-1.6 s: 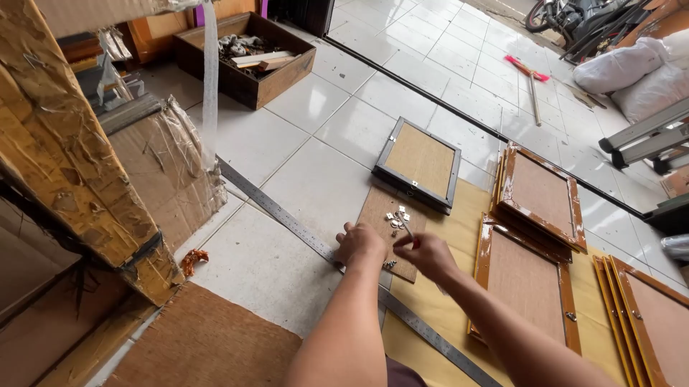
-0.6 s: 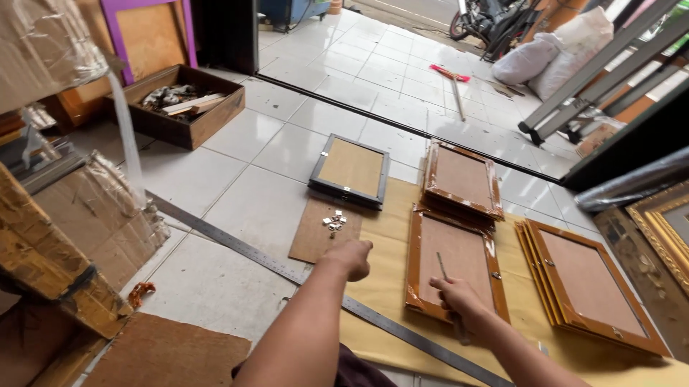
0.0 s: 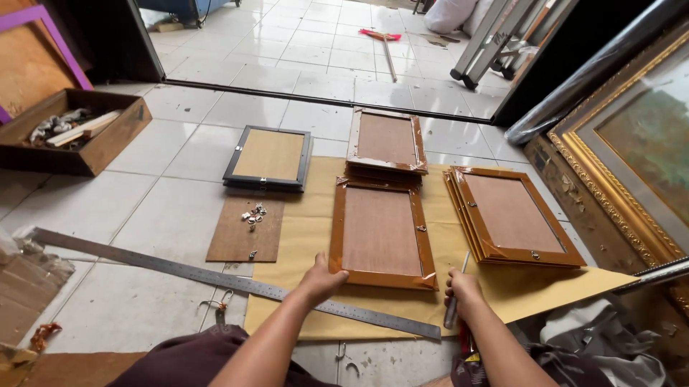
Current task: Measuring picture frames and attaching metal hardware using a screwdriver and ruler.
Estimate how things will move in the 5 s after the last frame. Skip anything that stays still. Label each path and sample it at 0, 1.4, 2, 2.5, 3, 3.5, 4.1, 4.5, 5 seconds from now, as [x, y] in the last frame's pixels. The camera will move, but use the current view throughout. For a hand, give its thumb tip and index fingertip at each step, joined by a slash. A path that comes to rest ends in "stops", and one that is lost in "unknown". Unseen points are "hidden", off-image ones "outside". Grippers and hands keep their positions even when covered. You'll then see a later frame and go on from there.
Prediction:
screwdriver with clear and red handle: [455, 292] [412, 275] [411, 279] [412, 277] [416, 273] [414, 274] [436, 256] [425, 243] [415, 250]
small metal ring hanger with screw: hidden [383, 266] [387, 271] [386, 271] [386, 269] [386, 271] [385, 273] [385, 278] [385, 283]
left hand: [343, 275]/[324, 253] [380, 270]/[385, 267] [387, 277]/[386, 275] [382, 276]/[384, 271] [381, 276]/[379, 271] [384, 277]/[383, 270] [383, 276]/[383, 275] [380, 280]/[382, 278] [380, 284]/[383, 281]
right hand: [454, 268]/[447, 276] [400, 261]/[396, 267] [393, 269]/[390, 269] [393, 272]/[391, 270] [393, 266]/[398, 260] [388, 270]/[397, 262] [438, 228]/[438, 231] [429, 250]/[431, 232] [416, 247]/[414, 223]

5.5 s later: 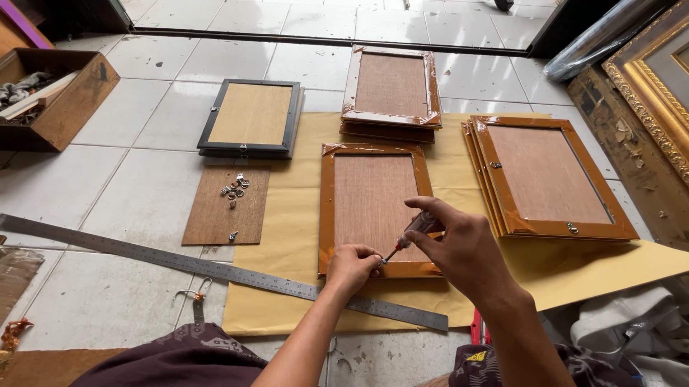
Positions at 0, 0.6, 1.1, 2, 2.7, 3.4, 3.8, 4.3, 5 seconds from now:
left hand: [377, 263]/[381, 260] [378, 262]/[382, 261] [377, 259]/[381, 259] [378, 264]/[382, 260] [378, 263]/[382, 260] [379, 263]/[382, 259] [377, 264]/[383, 259] [374, 264]/[383, 261] [385, 275]/[378, 262]
right hand: [409, 234]/[407, 204] [409, 234]/[406, 206] [406, 241]/[398, 210] [407, 237]/[401, 208] [410, 235]/[403, 206] [409, 235]/[405, 207] [412, 237]/[404, 216] [408, 241]/[399, 227] [414, 240]/[401, 238]

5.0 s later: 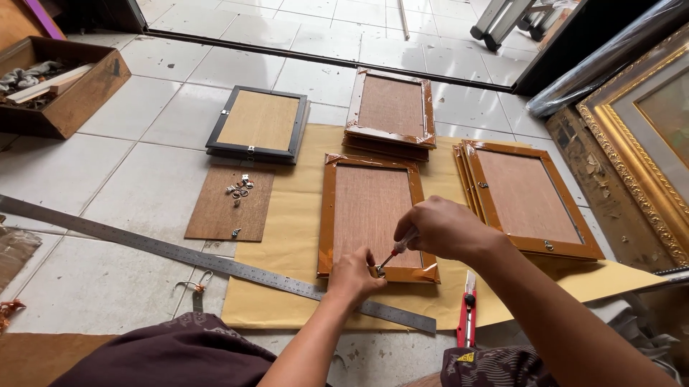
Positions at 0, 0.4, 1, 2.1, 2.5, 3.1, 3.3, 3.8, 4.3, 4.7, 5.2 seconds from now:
left hand: [381, 281]/[374, 269] [381, 283]/[379, 268] [382, 297]/[376, 266] [393, 316]/[382, 266] [394, 318]/[381, 268] [396, 317]/[383, 268] [398, 322]/[384, 271] [399, 323]/[385, 271] [397, 326]/[383, 272] [402, 328]/[390, 282] [403, 331]/[393, 286]
right hand: [413, 247]/[400, 244] [392, 240]/[402, 250] [425, 243]/[410, 253] [413, 228]/[430, 238] [403, 243]/[398, 237] [425, 244]/[409, 241] [398, 227]/[413, 243] [423, 244]/[405, 244] [392, 233]/[423, 246] [396, 232]/[396, 233] [402, 258]/[394, 227]

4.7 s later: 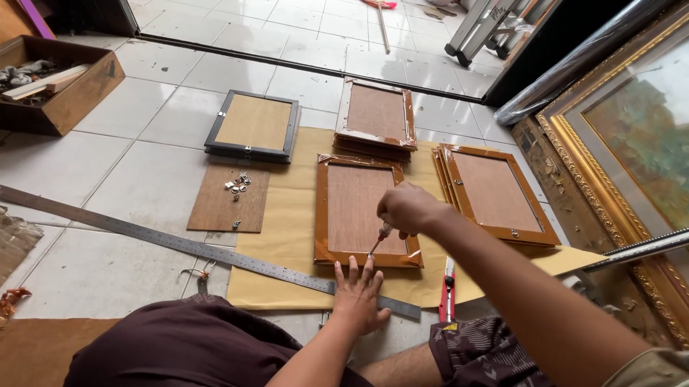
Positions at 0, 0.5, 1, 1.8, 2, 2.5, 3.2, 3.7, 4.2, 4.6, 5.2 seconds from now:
left hand: [387, 310]/[376, 271] [388, 312]/[378, 274] [389, 312]/[377, 272] [391, 314]/[378, 272] [389, 315]/[378, 272] [391, 321]/[378, 273] [394, 323]/[379, 274] [391, 320]/[378, 272] [393, 322]/[380, 275] [393, 325]/[379, 275] [398, 325]/[380, 275]
right hand: [384, 217]/[384, 220] [390, 241]/[382, 216] [379, 214]/[395, 237] [383, 223]/[412, 229] [381, 239]/[375, 203] [379, 231]/[397, 235] [378, 219]/[395, 238] [405, 229]/[389, 235] [386, 239]/[404, 217] [389, 210]/[402, 229] [388, 223]/[380, 218]

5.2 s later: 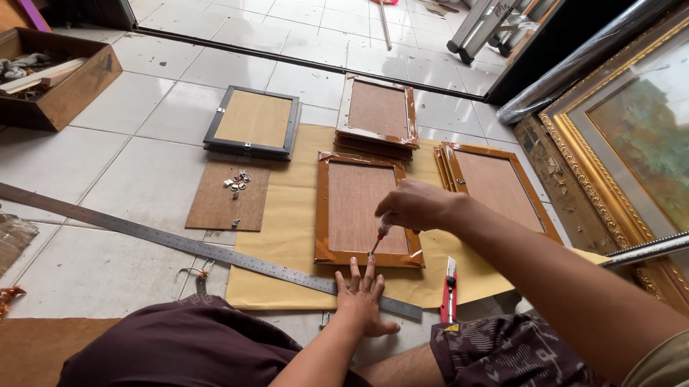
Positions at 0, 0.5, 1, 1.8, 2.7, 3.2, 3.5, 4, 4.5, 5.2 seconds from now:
right hand: [385, 223]/[378, 219] [400, 221]/[382, 233] [387, 214]/[396, 234] [384, 214]/[402, 232] [394, 229]/[375, 220] [390, 217]/[402, 227] [398, 240]/[383, 242] [397, 230]/[403, 212] [383, 213]/[395, 228] [384, 228]/[382, 226]

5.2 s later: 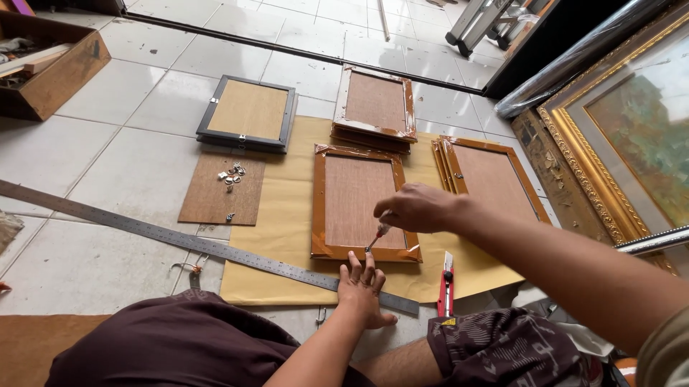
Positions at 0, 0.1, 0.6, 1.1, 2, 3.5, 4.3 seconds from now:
left hand: [392, 318]/[375, 270] [392, 316]/[374, 270] [391, 315]/[373, 269] [392, 312]/[374, 267] [393, 313]/[374, 268] [392, 314]/[374, 266] [384, 301]/[373, 270]
right hand: [382, 221]/[379, 219] [387, 206]/[398, 217] [391, 228]/[381, 226] [385, 224]/[393, 204] [387, 222]/[381, 222] [394, 226]/[379, 221] [395, 225]/[386, 232]

